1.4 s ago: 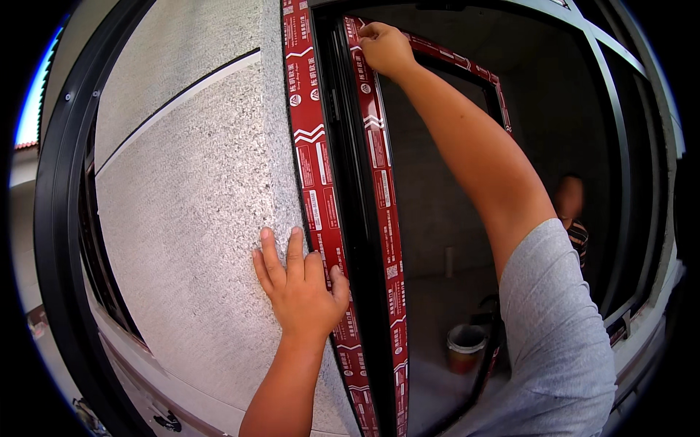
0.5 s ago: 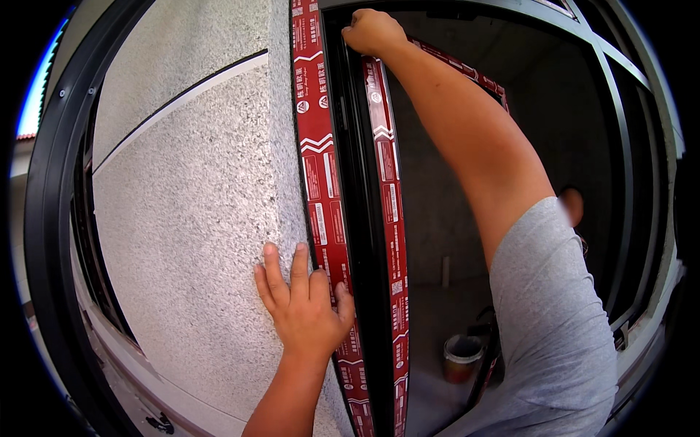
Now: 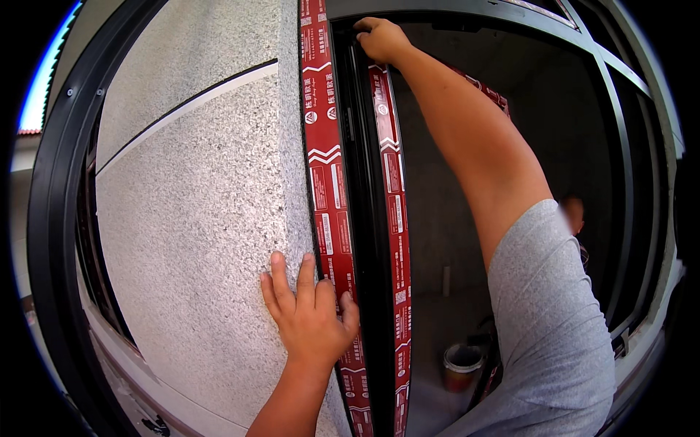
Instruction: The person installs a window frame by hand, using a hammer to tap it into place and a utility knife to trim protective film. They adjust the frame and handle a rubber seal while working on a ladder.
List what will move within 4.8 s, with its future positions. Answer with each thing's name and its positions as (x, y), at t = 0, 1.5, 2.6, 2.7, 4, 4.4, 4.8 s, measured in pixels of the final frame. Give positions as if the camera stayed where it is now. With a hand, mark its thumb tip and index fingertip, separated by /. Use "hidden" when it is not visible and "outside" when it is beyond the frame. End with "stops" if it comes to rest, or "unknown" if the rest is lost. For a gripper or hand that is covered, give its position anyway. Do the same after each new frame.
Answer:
black rubber seal strip: hidden (355, 135) (354, 136) (355, 137) (443, 143) (508, 326) outside
right hand: (359, 36)/(356, 25) (358, 34)/(357, 19) (350, 31)/(353, 25) (350, 32)/(355, 26) (525, 56)/(509, 67) unknown

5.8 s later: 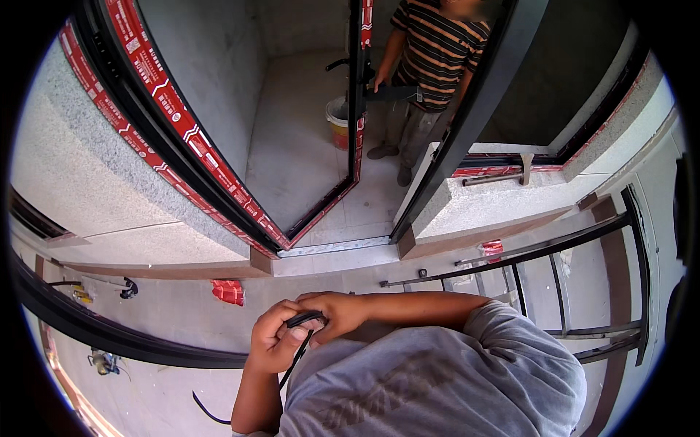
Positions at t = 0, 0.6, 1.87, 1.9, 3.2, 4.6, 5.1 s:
black door sash with red protective film: (279, 93) (279, 93) (279, 93) (279, 93) (276, 11) outside outside
black rubber seal strip: (303, 328) (345, 230) (192, 259) (190, 259) hidden hidden hidden
left hand: (302, 327)/(303, 325) (227, 203)/(231, 208) (181, 287)/(154, 277) (170, 277)/(146, 268) (123, 64)/(83, 73) (127, 62)/(91, 72) (130, 58)/(97, 64)
right hand: (312, 338)/(297, 321) (423, 257)/(427, 262) (344, 220)/(347, 219) (345, 212)/(347, 212) outside outside outside

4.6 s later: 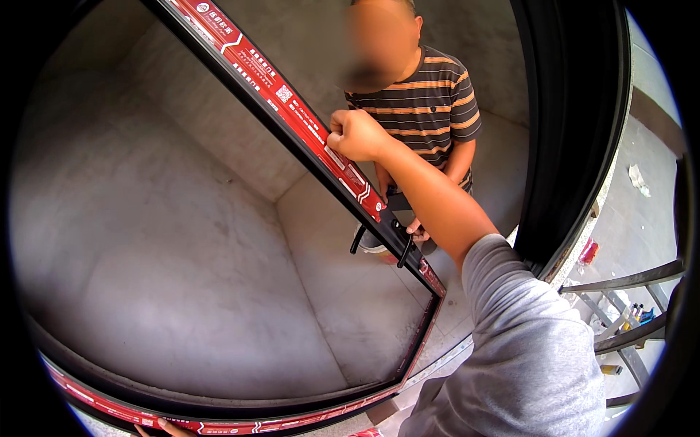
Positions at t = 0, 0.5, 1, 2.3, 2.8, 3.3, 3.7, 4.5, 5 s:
black door sash with red protective film: (219, 235) (219, 235) (219, 235) (219, 235) (219, 235) (219, 235) (274, 249) (169, 193) (147, 210)
black rubber seal strip: (331, 129) (331, 131) (335, 132) (377, 100) (271, 351) stops
left hand: (161, 419)/(136, 424) (158, 411)/(133, 416) (160, 410)/(135, 414) (165, 390)/(135, 408) (163, 385)/(135, 401) (154, 362)/(129, 373) (153, 353)/(128, 373) (152, 357)/(126, 375) (145, 349)/(122, 355)
right hand: (333, 137)/(339, 136) (338, 129)/(341, 134) (345, 128)/(344, 132) (430, 155)/(434, 155) (349, 228)/(348, 224) (377, 311)/(373, 307) (393, 265)/(398, 265) (403, 279)/(413, 275) (407, 335)/(425, 333)

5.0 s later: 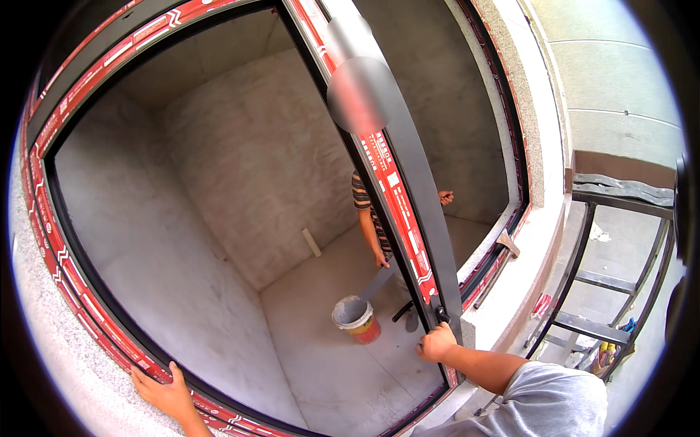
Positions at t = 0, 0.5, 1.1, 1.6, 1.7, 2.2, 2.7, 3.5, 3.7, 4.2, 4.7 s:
black door sash with red protective film: (235, 229) (233, 220) (239, 234) (328, 312) (328, 312) (328, 312) (328, 312) (328, 312) (328, 312) (328, 312) (332, 316)
left hand: (164, 366)/(130, 366) (165, 348)/(133, 344) (180, 342)/(141, 335) (173, 342)/(139, 335) (171, 338)/(138, 333) (196, 377)/(169, 368) outside (538, 323)/(549, 323) (544, 320)/(555, 314) (442, 318)/(429, 309) (434, 319)/(426, 332)
right hand: (419, 347)/(429, 346) (411, 342)/(421, 339) (410, 331)/(419, 328) (412, 352)/(411, 340) (422, 358)/(422, 347) (472, 355)/(476, 358) (464, 344)/(479, 345) (553, 316)/(557, 311) (555, 325)/(559, 318) (549, 324)/(555, 317) (545, 319)/(557, 327)

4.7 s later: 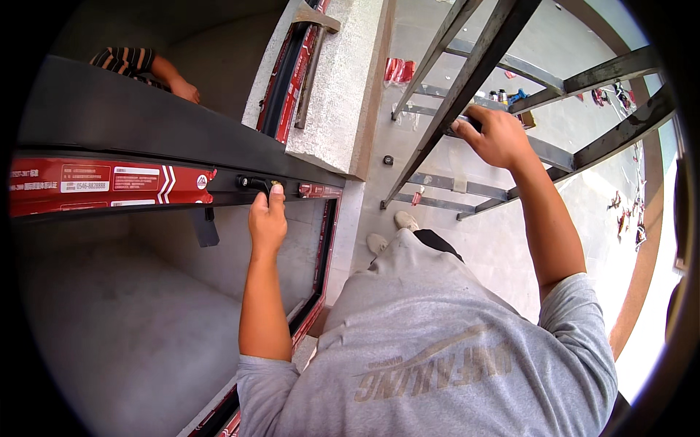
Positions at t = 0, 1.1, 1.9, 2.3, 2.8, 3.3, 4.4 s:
right hand: (456, 124)/(475, 128) (456, 122)/(475, 123) (456, 121)/(474, 122) (455, 122)/(476, 125) (459, 127)/(479, 132) (452, 138)/(470, 129) (448, 148)/(460, 128)

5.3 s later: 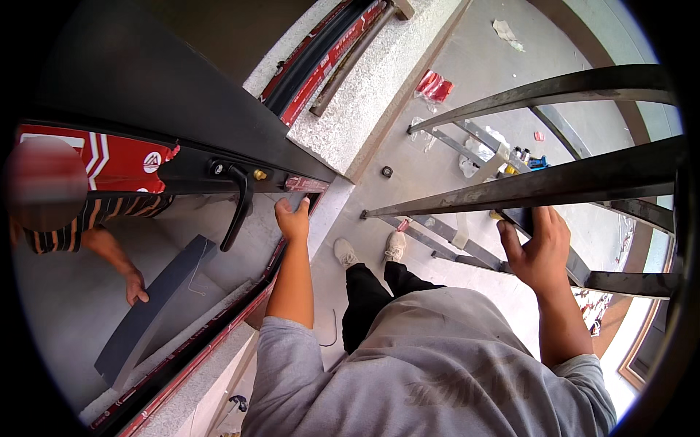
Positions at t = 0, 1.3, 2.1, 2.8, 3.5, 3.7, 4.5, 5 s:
left hand: (304, 198)/(287, 201) (308, 176)/(282, 186) (234, 238)/(235, 239) unknown
right hand: (509, 225)/(524, 197) (538, 242)/(549, 215) (503, 228)/(522, 197) (485, 212)/(508, 192) (484, 216)/(506, 191) (485, 214)/(506, 189) (481, 208)/(503, 193) (482, 205)/(504, 193)

